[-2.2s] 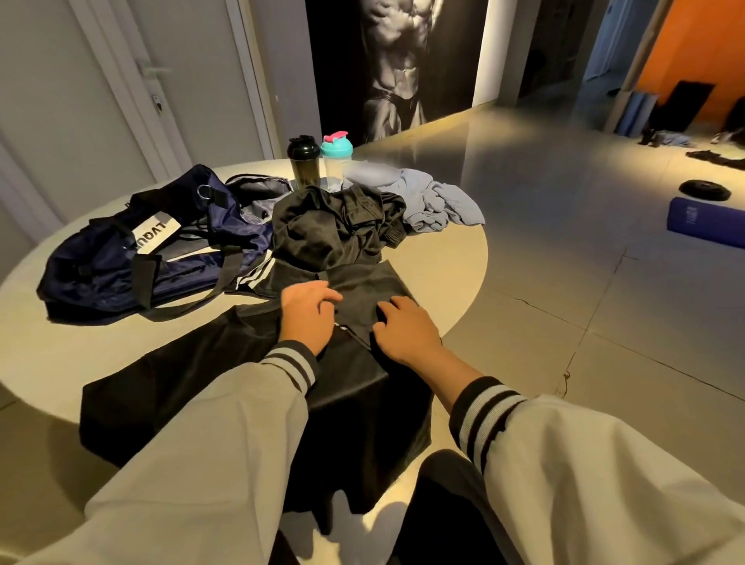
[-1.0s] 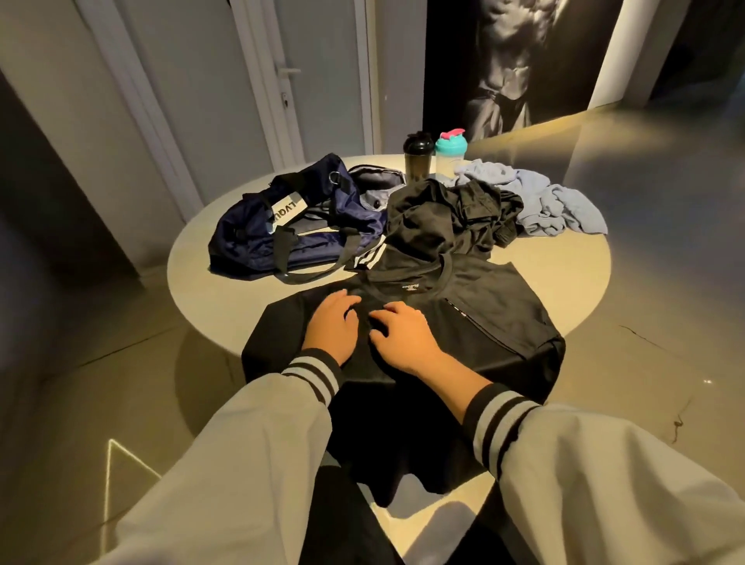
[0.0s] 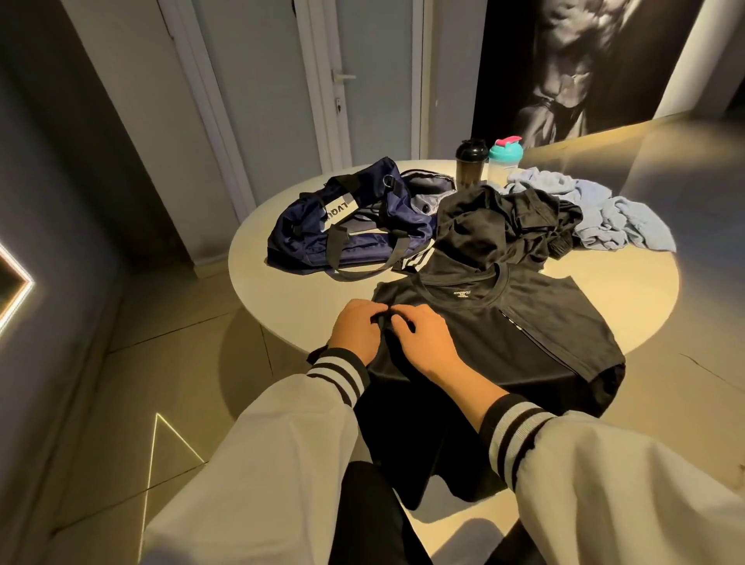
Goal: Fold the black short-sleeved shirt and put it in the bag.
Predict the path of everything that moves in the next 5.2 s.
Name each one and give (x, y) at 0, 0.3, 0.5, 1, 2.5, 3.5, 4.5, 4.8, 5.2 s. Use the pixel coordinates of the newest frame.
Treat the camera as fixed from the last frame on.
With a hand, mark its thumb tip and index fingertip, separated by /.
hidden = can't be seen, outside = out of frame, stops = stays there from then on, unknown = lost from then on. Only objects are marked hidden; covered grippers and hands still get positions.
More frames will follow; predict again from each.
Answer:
black short-sleeved shirt: (466, 367) (477, 364) (481, 364) (486, 364) (468, 373) (480, 362) (467, 316) (467, 323) (467, 332)
left hand: (373, 320)/(381, 300) (369, 321)/(363, 315) (382, 300)/(371, 303) (390, 304)/(398, 287) (413, 307)/(418, 294) (428, 275)/(425, 268) (422, 250)/(433, 244) (417, 325)/(424, 318) (417, 358)/(417, 350)
right hand: (395, 316)/(391, 308) (400, 312)/(391, 311) (406, 304)/(395, 308) (419, 313)/(412, 295) (509, 319)/(491, 311) (519, 286)/(505, 281) (512, 233)/(498, 225) (528, 305)/(521, 296) (559, 351)/(546, 337)

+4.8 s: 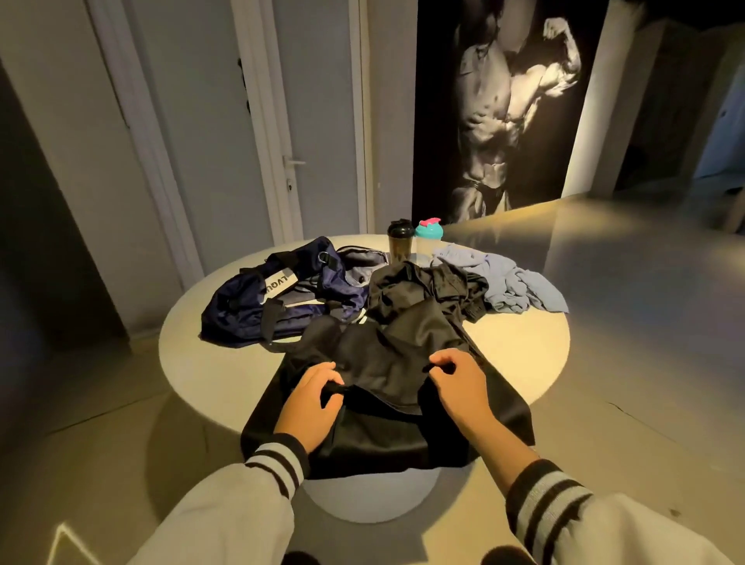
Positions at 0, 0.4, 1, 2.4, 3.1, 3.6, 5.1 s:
black short-sleeved shirt: (384, 390) (386, 399) (384, 397) (379, 369) (378, 379) (381, 386) (381, 395)
left hand: (339, 395)/(343, 389) (340, 429)/(338, 421) (343, 383)/(344, 375) (351, 410)/(343, 386) (338, 422)/(335, 421) (340, 433)/(338, 430) (475, 417)/(475, 423)
right hand: (437, 370)/(430, 362) (467, 412)/(456, 398) (413, 397)/(407, 379) (371, 400)/(371, 387) (375, 411)/(369, 408) (379, 435)/(372, 439) (496, 395)/(485, 379)

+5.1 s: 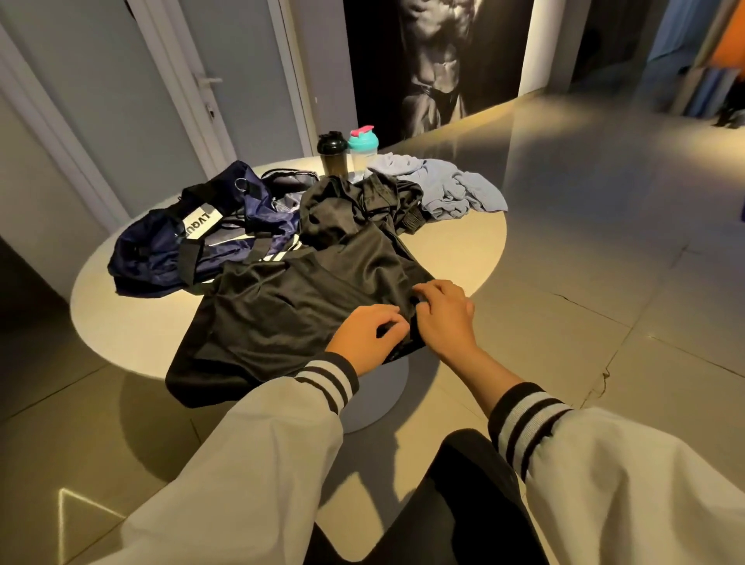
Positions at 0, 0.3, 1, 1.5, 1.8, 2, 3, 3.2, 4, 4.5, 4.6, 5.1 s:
black short-sleeved shirt: (309, 317) (319, 303) (355, 306) (348, 307) (342, 305) (339, 306) (334, 312) (333, 313) (320, 325) (307, 321) stops
left hand: (402, 322)/(404, 328) (336, 312)/(322, 298) (265, 306)/(255, 290) (243, 304)/(229, 281) (230, 299)/(222, 279) (227, 297)/(225, 285) (202, 308)/(189, 296) (227, 305)/(222, 286) (311, 293)/(308, 278) (347, 275)/(338, 256) (349, 275)/(340, 252) (351, 275)/(343, 249)
right hand: (425, 299)/(415, 285) (403, 298)/(401, 295) (278, 296)/(279, 281) (273, 301)/(290, 277) (255, 314)/(281, 279) (250, 327)/(273, 280) (246, 312)/(266, 284) (244, 316)/(265, 292) (333, 277)/(341, 256) (366, 251)/(367, 235) (364, 250)/(362, 232) (376, 249)/(373, 230)

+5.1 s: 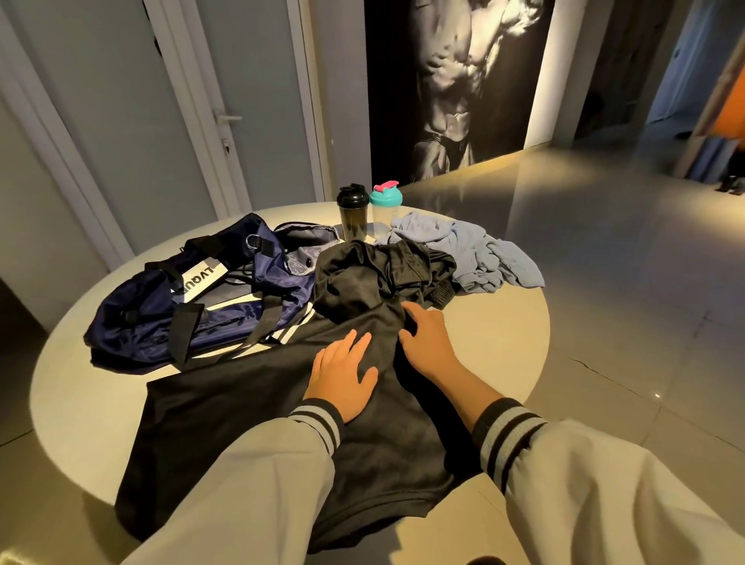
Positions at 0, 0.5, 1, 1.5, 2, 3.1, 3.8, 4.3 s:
black short-sleeved shirt: (314, 414) (313, 414) (313, 409) (321, 416) (306, 434) (320, 423) (247, 462) (302, 394)
left hand: (375, 364)/(365, 329) (374, 365)/(365, 329) (375, 366)/(368, 331) (378, 358)/(372, 343) (427, 462)/(408, 418) (339, 449)/(327, 423) (184, 464)/(198, 438) (269, 414)/(263, 386)
right hand: (404, 332)/(401, 307) (400, 336)/(384, 317) (402, 329)/(408, 301) (419, 364)/(417, 351) (469, 415)/(462, 400) (452, 402)/(434, 369) (250, 490)/(243, 451) (308, 422)/(304, 391)

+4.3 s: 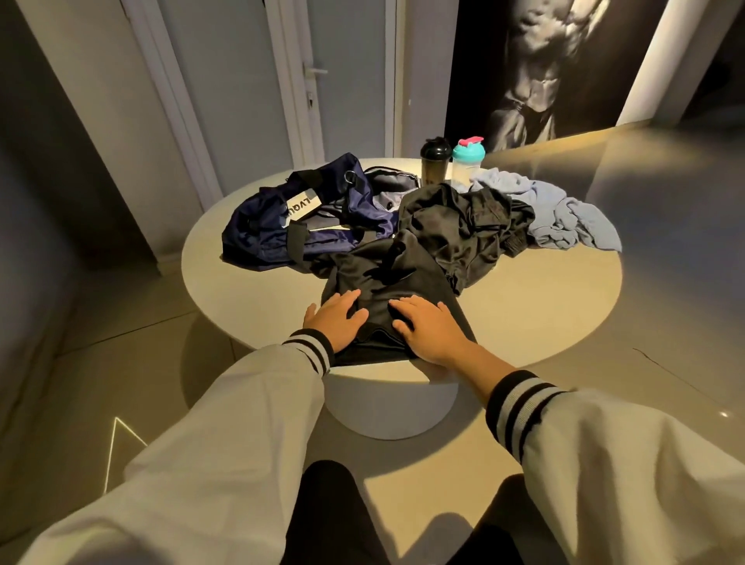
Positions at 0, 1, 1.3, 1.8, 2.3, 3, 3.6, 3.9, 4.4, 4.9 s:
black short-sleeved shirt: (390, 299) (390, 303) (390, 305) (381, 310) (381, 313) (408, 312) (418, 314) (416, 311) (414, 312) (410, 315)
left hand: (363, 309)/(357, 291) (360, 323)/(344, 313) (352, 322)/(346, 318) (323, 334)/(341, 317) (336, 340)/(335, 311) (360, 299)/(356, 283) (326, 273)/(334, 267) (336, 280)/(329, 265) (330, 298)/(322, 279) (330, 295)/(314, 274)
right hand: (395, 319)/(391, 298) (388, 340)/(383, 323) (387, 342)/(385, 322) (386, 345)/(383, 320) (393, 353)/(387, 359) (402, 318)/(400, 323) (349, 278)/(346, 261) (361, 290)/(353, 278) (349, 307)/(353, 289) (364, 310)/(369, 294)

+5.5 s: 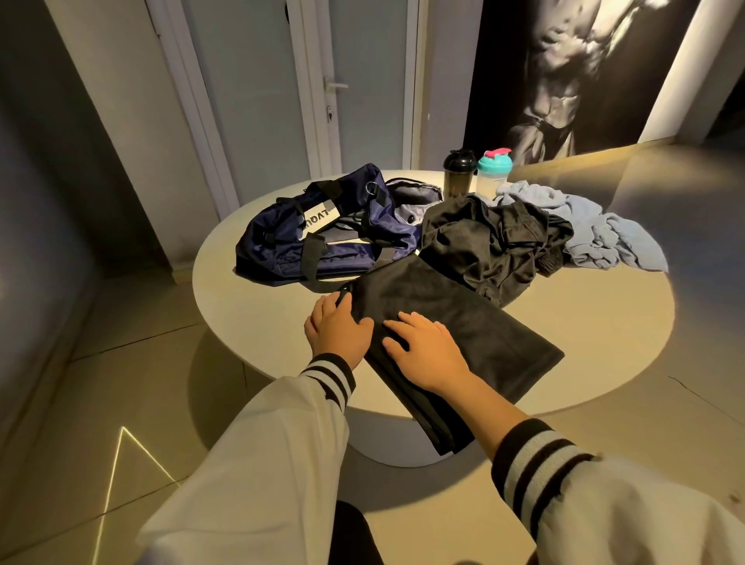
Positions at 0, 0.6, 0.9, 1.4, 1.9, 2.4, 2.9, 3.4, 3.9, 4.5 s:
black short-sleeved shirt: (445, 340) (443, 344) (434, 340) (426, 333) (415, 344) (396, 344) (381, 312) (398, 318) (389, 310) (390, 309)
left hand: (361, 317)/(343, 292) (367, 322)/(364, 300) (389, 343)/(380, 319) (416, 384)/(408, 357) (389, 414)/(411, 390) (358, 319)/(358, 319) (339, 285)/(336, 285) (350, 315)/(357, 300) (353, 309)/(351, 282) (355, 312)/(357, 306)
right hand: (386, 335)/(386, 315) (394, 333)/(399, 321) (426, 331)/(422, 320) (446, 359)/(441, 345) (443, 400)/(442, 369) (441, 339)/(436, 328) (412, 313)/(425, 291) (435, 310)/(454, 284) (433, 305)/(434, 270) (439, 310)/(437, 286)

